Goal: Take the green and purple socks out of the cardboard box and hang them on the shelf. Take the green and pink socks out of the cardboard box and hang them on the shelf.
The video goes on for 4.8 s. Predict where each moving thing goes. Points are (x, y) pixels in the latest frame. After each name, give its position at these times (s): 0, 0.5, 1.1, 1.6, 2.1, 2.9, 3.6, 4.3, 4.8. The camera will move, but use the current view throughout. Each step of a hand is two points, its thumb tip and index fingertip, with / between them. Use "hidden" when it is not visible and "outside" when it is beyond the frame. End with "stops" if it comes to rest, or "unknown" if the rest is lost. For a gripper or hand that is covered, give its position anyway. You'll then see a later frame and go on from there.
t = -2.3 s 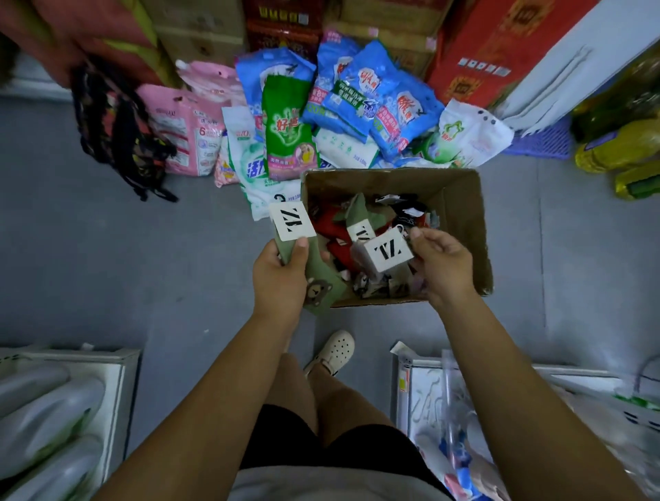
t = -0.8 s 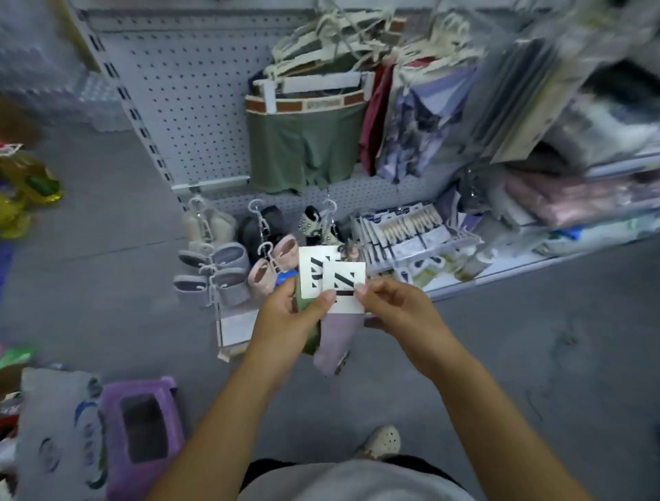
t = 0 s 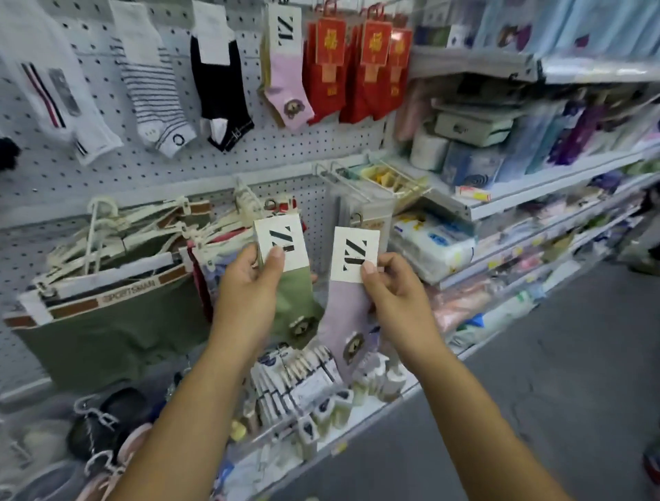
green bear socks: (290, 284) (271, 160) (254, 112) (253, 112) (275, 116) (276, 99) (275, 98) (275, 98) hidden
purple bear socks: (348, 302) (317, 141) (307, 53) (307, 67) (330, 64) (330, 64) hidden hidden hidden
left hand: (278, 246)/(286, 237) (259, 93)/(272, 93) (259, 25)/(269, 37) (265, 23)/(271, 42) (283, 41)/(308, 38) outside (254, 34)/(236, 5) (239, 287)/(208, 278) outside
right hand: (365, 263)/(362, 273) (330, 111)/(326, 114) (311, 25)/(315, 2) (303, 38)/(303, 15) (314, 37)/(305, 40) (309, 35)/(307, 8) (318, 45)/(320, 19) (271, 260)/(248, 230) outside/(212, 495)

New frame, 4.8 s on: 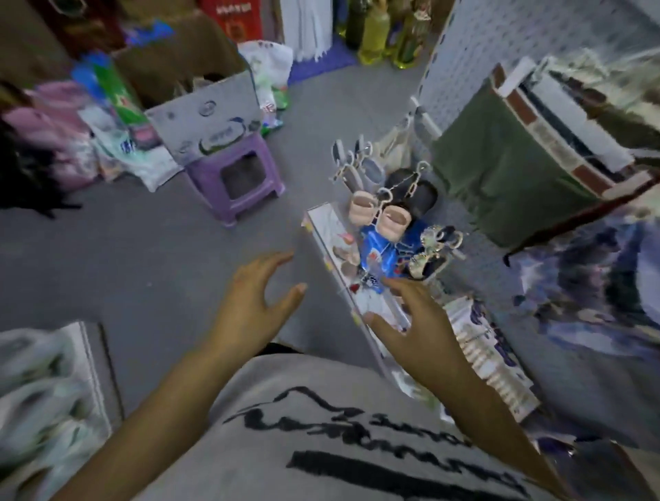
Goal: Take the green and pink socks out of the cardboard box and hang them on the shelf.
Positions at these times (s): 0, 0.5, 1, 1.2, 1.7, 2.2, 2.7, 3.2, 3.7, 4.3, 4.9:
green bear socks: hidden (183, 97) (183, 97) (183, 97) (183, 97) (182, 96) (176, 84) (176, 98) (174, 98) (146, 49) (121, 8)
pink bear socks: hidden hidden hidden hidden hidden outside outside outside (163, 33) outside outside
left hand: (303, 291)/(292, 260) (192, 202)/(181, 179) (189, 127)/(168, 124) (173, 115)/(153, 113) (128, 78)/(111, 82) (143, 96)/(140, 104) (133, 66)/(139, 75) (174, 95)/(179, 97) (169, 94)/(176, 98) (141, 46)/(147, 44) (125, 6)/(134, 7)
right hand: (367, 314)/(375, 279) (255, 191)/(261, 169) (254, 117)/(252, 101) (222, 89)/(215, 73) (180, 70)/(188, 65) (189, 98)/(200, 107) (182, 86)/(188, 94) (220, 81)/(228, 91) (231, 106)/(238, 111) (188, 31)/(194, 41) (168, 14)/(177, 25)

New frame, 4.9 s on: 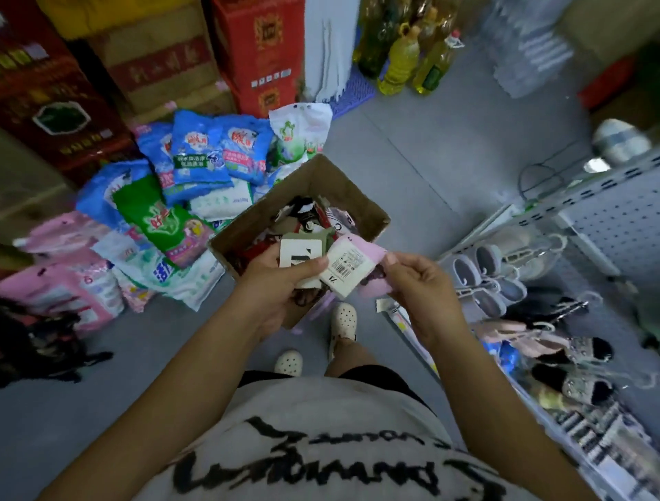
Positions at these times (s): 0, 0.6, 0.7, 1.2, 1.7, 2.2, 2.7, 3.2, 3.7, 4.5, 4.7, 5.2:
green bear socks: (303, 256) (451, 328) (488, 354) outside outside outside outside outside outside outside outside hidden
pink bear socks: (351, 269) outside outside outside outside hidden hidden hidden hidden hidden hidden hidden
left hand: (324, 264)/(319, 246) (501, 337)/(494, 335) (539, 353)/(534, 366) outside outside outside unknown
right hand: (386, 260)/(384, 260) (508, 399)/(516, 378) (568, 434)/(553, 422) outside outside outside unknown

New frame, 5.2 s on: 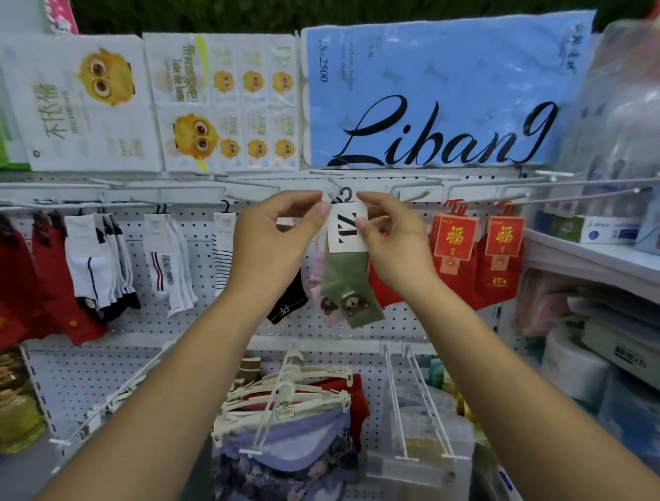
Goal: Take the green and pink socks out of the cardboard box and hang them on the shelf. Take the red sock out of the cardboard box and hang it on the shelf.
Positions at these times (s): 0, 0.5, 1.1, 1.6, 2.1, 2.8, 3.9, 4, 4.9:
green bear socks: (349, 267) (331, 273) (333, 276) (333, 276) hidden hidden hidden hidden hidden
left hand: (325, 203)/(326, 195) (338, 197)/(341, 194) (301, 261)/(300, 245) outside unknown
right hand: (361, 220)/(359, 194) (345, 227)/(344, 207) (353, 292)/(358, 255) outside outside unknown

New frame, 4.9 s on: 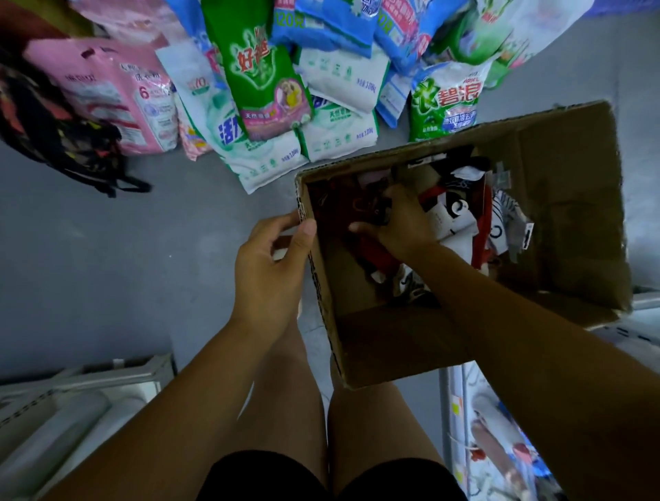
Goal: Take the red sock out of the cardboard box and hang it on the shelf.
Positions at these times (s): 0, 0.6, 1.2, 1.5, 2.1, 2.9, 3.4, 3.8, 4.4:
red socks with dark tag: (338, 210) (338, 210) (365, 244) (438, 286) outside outside outside outside hidden
red socks with dark tag: (373, 246) (399, 251) (398, 271) (486, 325) outside outside outside outside hidden
left hand: (307, 224)/(307, 211) (308, 217)/(307, 207) (308, 218)/(312, 211) (332, 229)/(316, 222) outside/(634, 459) outside outside outside unknown
right hand: (348, 227)/(377, 199) (368, 230)/(389, 228) (379, 240)/(388, 235) (469, 282)/(480, 263) outside outside outside outside unknown

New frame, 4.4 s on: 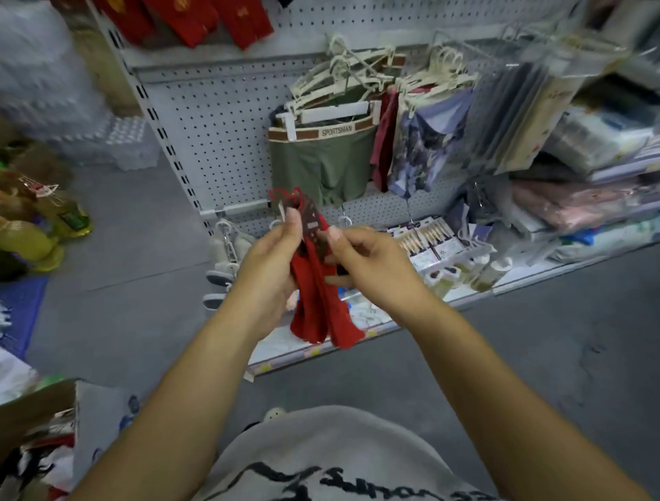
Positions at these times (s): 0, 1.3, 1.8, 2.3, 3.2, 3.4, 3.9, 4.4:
red socks with dark tag: (306, 279) (160, 79) (186, 67) outside outside outside outside outside
red socks with dark tag: (330, 279) (278, 95) (285, 83) outside outside stops
left hand: (300, 216)/(322, 225) (133, 8)/(162, 25) (175, 19)/(176, 3) outside outside outside outside outside
right hand: (329, 233)/(317, 246) (278, 48)/(287, 43) (271, 11)/(280, 16) outside outside outside outside outside

